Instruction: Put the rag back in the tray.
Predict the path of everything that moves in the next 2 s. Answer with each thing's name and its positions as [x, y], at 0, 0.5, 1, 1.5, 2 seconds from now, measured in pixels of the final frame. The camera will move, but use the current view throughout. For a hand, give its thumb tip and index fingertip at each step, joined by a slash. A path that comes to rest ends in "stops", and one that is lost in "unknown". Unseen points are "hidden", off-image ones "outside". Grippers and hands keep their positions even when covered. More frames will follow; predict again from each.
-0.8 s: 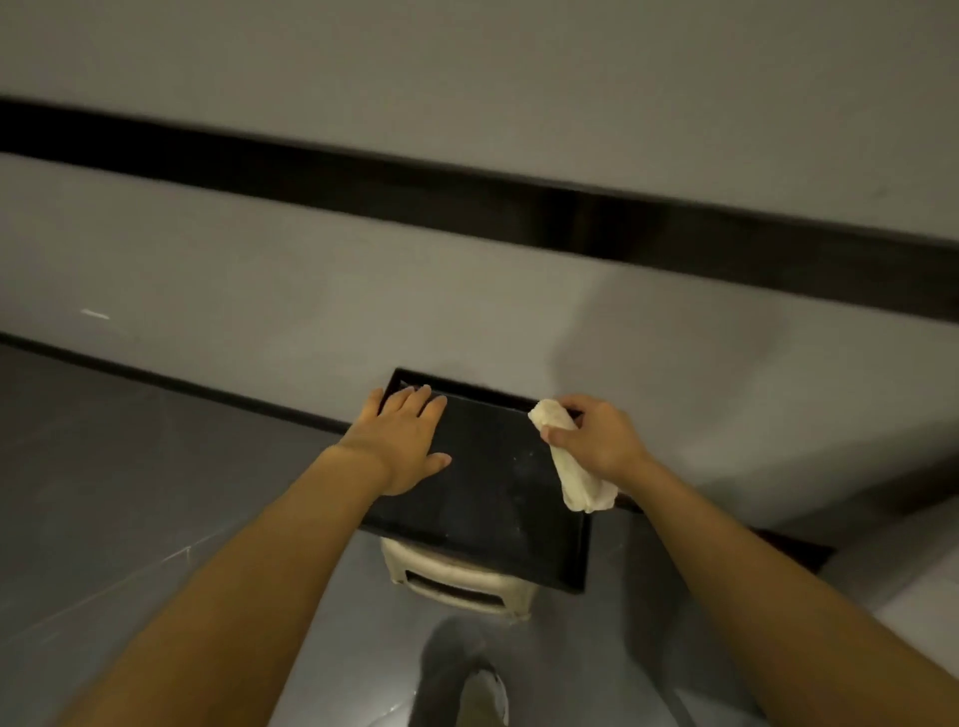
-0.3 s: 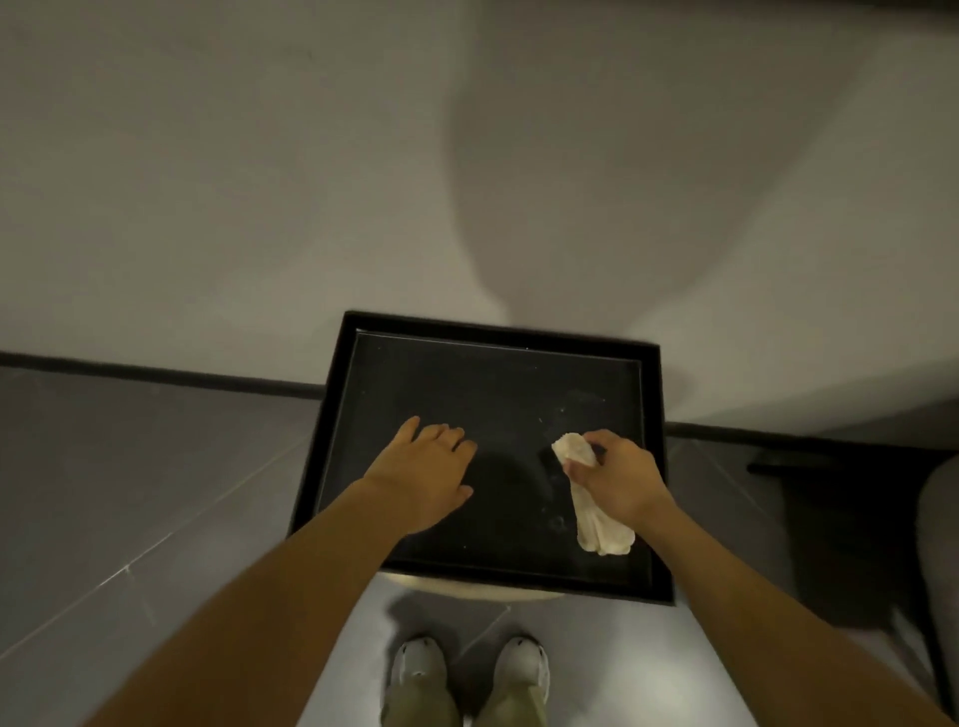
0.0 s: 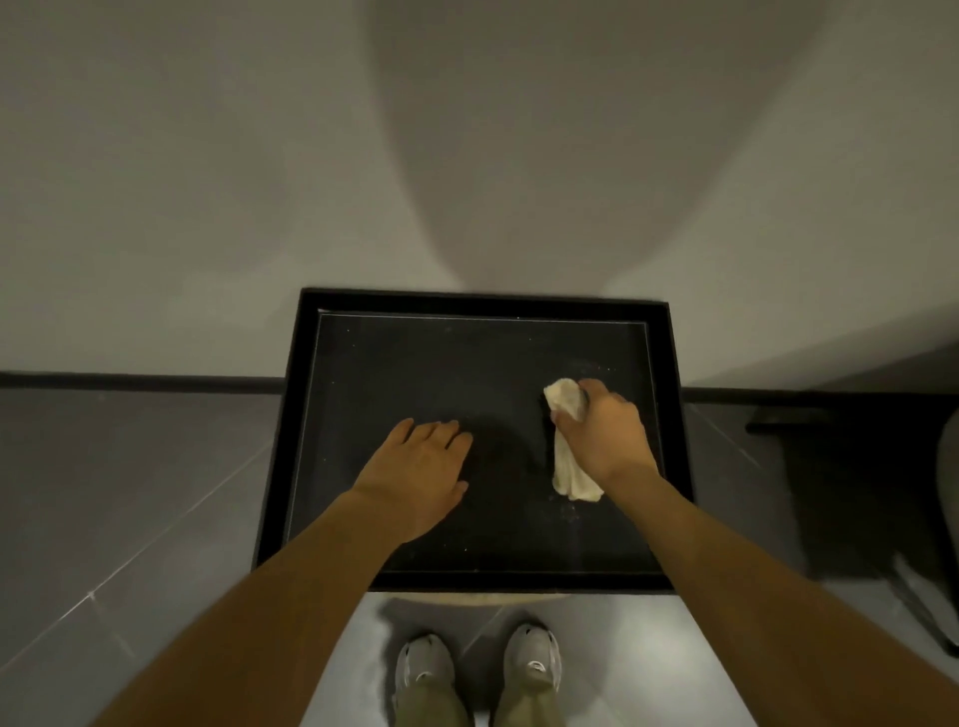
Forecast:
right hand: [556, 408]/[577, 385] [545, 435]/[568, 384] [540, 456]/[562, 394] [538, 453]/[555, 393] [525, 453]/[547, 393]

